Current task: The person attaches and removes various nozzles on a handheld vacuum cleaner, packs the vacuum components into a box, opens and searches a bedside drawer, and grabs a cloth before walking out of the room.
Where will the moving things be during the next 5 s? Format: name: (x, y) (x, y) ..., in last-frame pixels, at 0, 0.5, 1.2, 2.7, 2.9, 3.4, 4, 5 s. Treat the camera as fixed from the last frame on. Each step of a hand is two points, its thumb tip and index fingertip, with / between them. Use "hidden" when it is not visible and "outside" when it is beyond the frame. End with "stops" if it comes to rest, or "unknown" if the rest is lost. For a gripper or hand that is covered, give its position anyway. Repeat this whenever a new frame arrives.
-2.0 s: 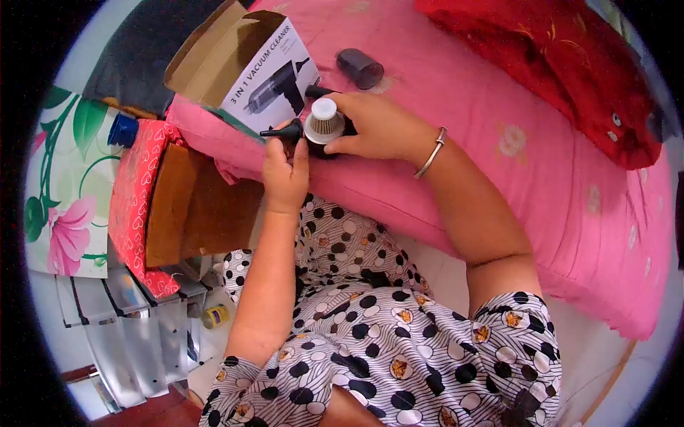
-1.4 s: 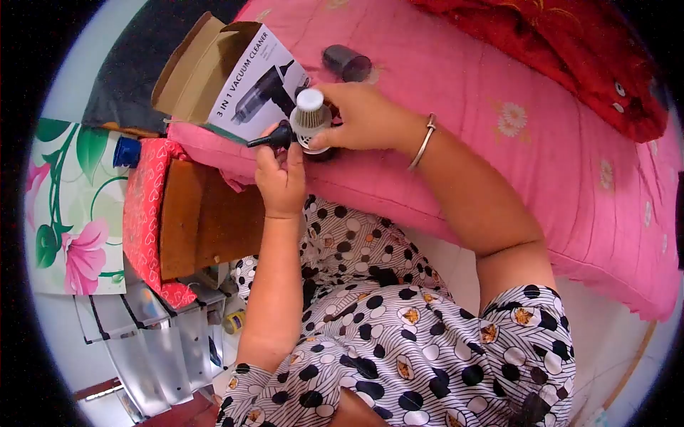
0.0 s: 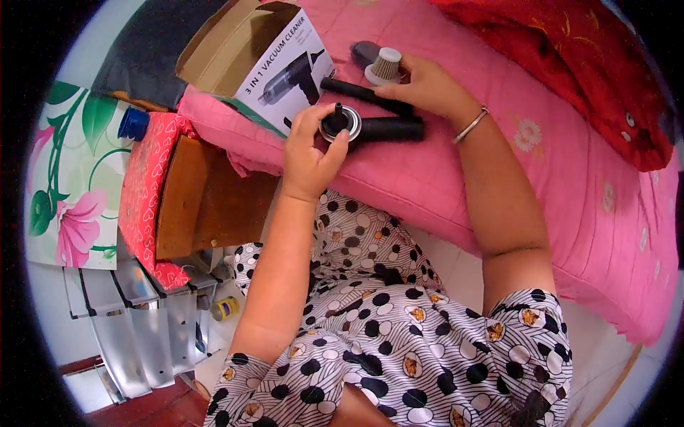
black handheld vacuum body with silver grille: (360, 128) (360, 128) (361, 128) (338, 117) (343, 123) (376, 127) (369, 133) (371, 132)
black funnel-shaped nozzle: (338, 117) (339, 117) (340, 115) (346, 110) (353, 122) (376, 258) (350, 115) (373, 102)
small white pleated filter: (386, 67) (383, 66) (383, 69) (412, 68) stops
left hand: (342, 134)/(330, 109) (352, 137)/(332, 108) (355, 125)/(334, 102) (361, 118)/(329, 93) (374, 133)/(342, 102) (385, 139)/(342, 102) (374, 153)/(347, 120) (381, 152)/(346, 110)
right hand: (377, 94)/(376, 68) (372, 96)/(378, 69) (376, 95)/(374, 69) (345, 119)/(337, 105) (347, 133)/(345, 118) (378, 271)/(373, 258) (356, 98)/(351, 94) (384, 81)/(372, 72)

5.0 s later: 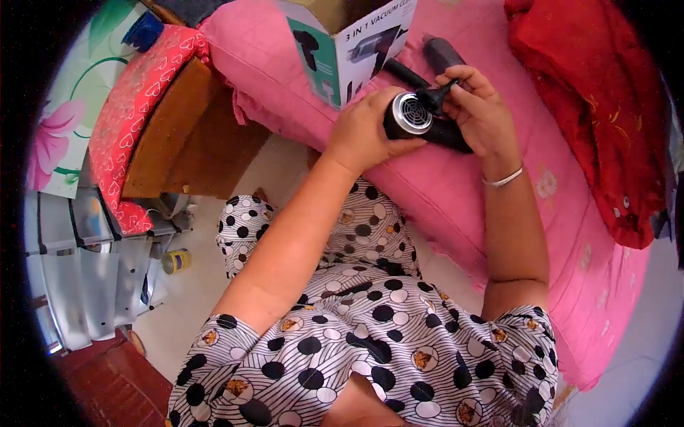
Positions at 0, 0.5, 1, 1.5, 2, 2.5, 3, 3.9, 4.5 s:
black handheld vacuum body with silver grille: (417, 122) (409, 110) (406, 117) (412, 116) (410, 122) (409, 120) stops
black funnel-shaped nozzle: (435, 97) (433, 115) (434, 121) (442, 94) (440, 102) (440, 99) (436, 92) (438, 93) (432, 100)
left hand: (418, 143)/(402, 92) (421, 122)/(412, 82) (419, 133)/(410, 91) (418, 130)/(405, 90) (411, 136)/(406, 91) (414, 136)/(407, 89) (410, 132)/(404, 88) (413, 134)/(404, 89) (417, 131)/(405, 90)
right hand: (454, 84)/(446, 71) (461, 111)/(455, 106) (442, 129)/(440, 115) (451, 113)/(457, 97) (443, 122)/(453, 109) (444, 117)/(461, 107) (439, 101)/(455, 91) (441, 98)/(458, 92) (436, 108)/(451, 98)

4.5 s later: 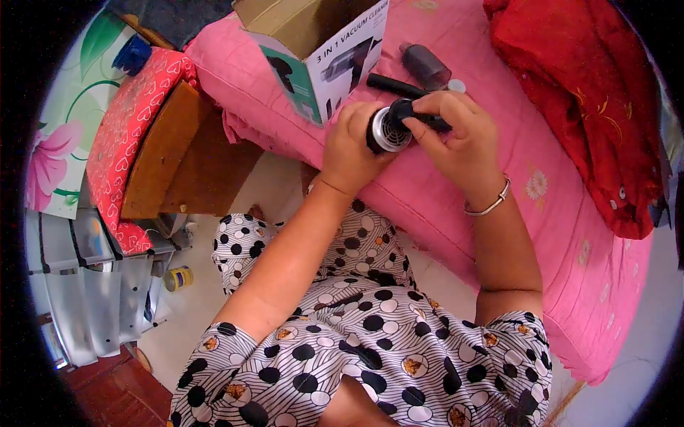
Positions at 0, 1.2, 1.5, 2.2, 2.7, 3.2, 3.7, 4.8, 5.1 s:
black funnel-shaped nozzle: (406, 114) (399, 128) (399, 135) (398, 141) (398, 142) (393, 131) (394, 117) stops
right hand: (410, 122)/(425, 111) (414, 144)/(417, 131) (412, 149)/(419, 136) (410, 154)/(415, 140) (411, 157)/(411, 142) (403, 139)/(408, 130) (407, 129)/(399, 105) (399, 126)/(396, 107) (396, 122)/(394, 108)

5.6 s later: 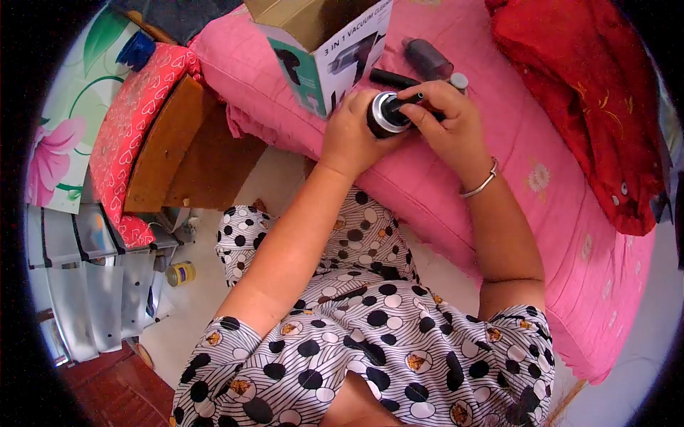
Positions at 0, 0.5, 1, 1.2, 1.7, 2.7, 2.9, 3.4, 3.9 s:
black handheld vacuum body with silver grille: (385, 118) (384, 118) (385, 120) (385, 122) (385, 123) (397, 116) (394, 114) (407, 117) (430, 66)
black funnel-shaped nozzle: (400, 108) (398, 108) (399, 112) (401, 115) (402, 117) (391, 103) (386, 90) (394, 78) (446, 30)
left hand: (402, 129)/(382, 99) (404, 130)/(380, 99) (402, 134)/(384, 100) (404, 133)/(387, 99) (405, 136)/(386, 100) (409, 134)/(380, 94) (399, 130)/(366, 86) (374, 112)/(357, 81) (379, 33)/(381, 19)
right hand: (404, 109)/(403, 98) (399, 110)/(403, 99) (401, 115)/(403, 102) (400, 119)/(406, 107) (403, 117)/(410, 106) (437, 102)/(439, 75) (421, 135)/(418, 98) (434, 140)/(432, 112) (462, 100)/(461, 75)

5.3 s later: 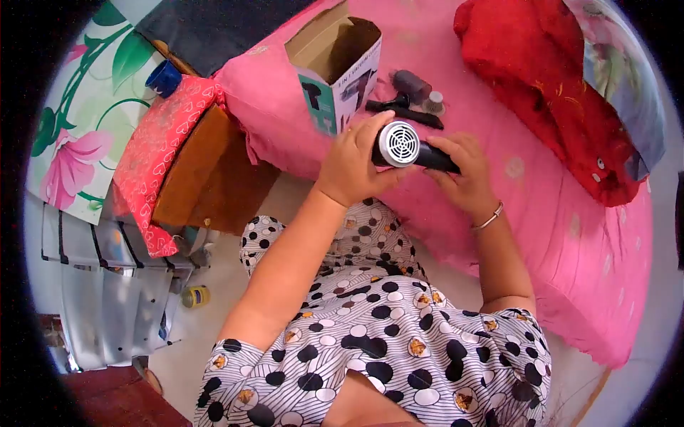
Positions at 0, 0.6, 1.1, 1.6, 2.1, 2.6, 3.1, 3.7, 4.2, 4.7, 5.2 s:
black handheld vacuum body with silver grille: (408, 149) (407, 162) (417, 169) (432, 162) (432, 163) (432, 161) (430, 161) (427, 158) (426, 159) (427, 156) (425, 148)
black funnel-shaped nozzle: (399, 102) (418, 101) (434, 101) (472, 123) (474, 121) (473, 122) (438, 130) (438, 129) (440, 134) (446, 134) (452, 113)
left hand: (408, 168)/(390, 113) (405, 173)/(389, 134) (412, 178)/(402, 139) (430, 176)/(417, 132) (431, 178)/(418, 131) (428, 177)/(419, 130) (426, 176)/(418, 128) (425, 175)/(418, 126) (426, 175)/(416, 128) (427, 175)/(418, 126) (426, 170)/(415, 117)
right hand: (429, 172)/(432, 137) (400, 108)/(394, 93) (429, 97)/(425, 93) (499, 110)/(478, 110) (504, 112)/(480, 109) (495, 106)/(474, 99) (458, 122)/(448, 112) (451, 143)/(438, 119) (440, 149)/(432, 129) (447, 147)/(435, 125) (461, 138)/(452, 122)

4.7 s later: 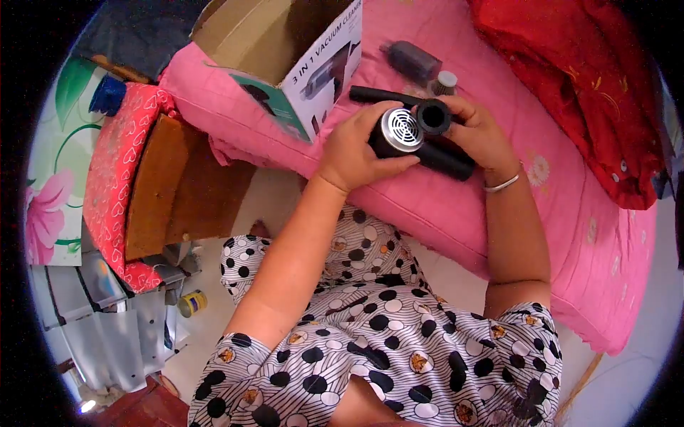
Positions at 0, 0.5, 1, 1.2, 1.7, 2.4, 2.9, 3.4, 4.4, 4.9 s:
black handheld vacuum body with silver grille: (411, 140) (410, 133) (402, 132) (401, 132) (396, 130) (392, 132) (386, 134) (382, 130) (397, 121) (389, 120)
black funnel-shaped nozzle: (434, 117) (445, 100) (428, 122) (428, 129) (415, 139) (410, 141) (406, 141) (406, 135) (490, 79) (485, 79)
left hand: (412, 160)/(398, 106) (411, 156)/(395, 98) (406, 152)/(394, 101) (407, 151)/(395, 101) (396, 147)/(393, 103) (405, 147)/(388, 103) (406, 148)/(385, 106) (404, 141)/(382, 99) (398, 136)/(376, 96) (396, 138)/(373, 96)
right hand: (433, 126)/(418, 101) (452, 122)/(440, 101) (444, 131)/(426, 105) (442, 136)/(425, 112) (430, 158)/(432, 142) (421, 158)/(424, 143) (414, 156)/(417, 139) (424, 148)/(410, 140) (489, 82)/(491, 72) (519, 87)/(495, 75)

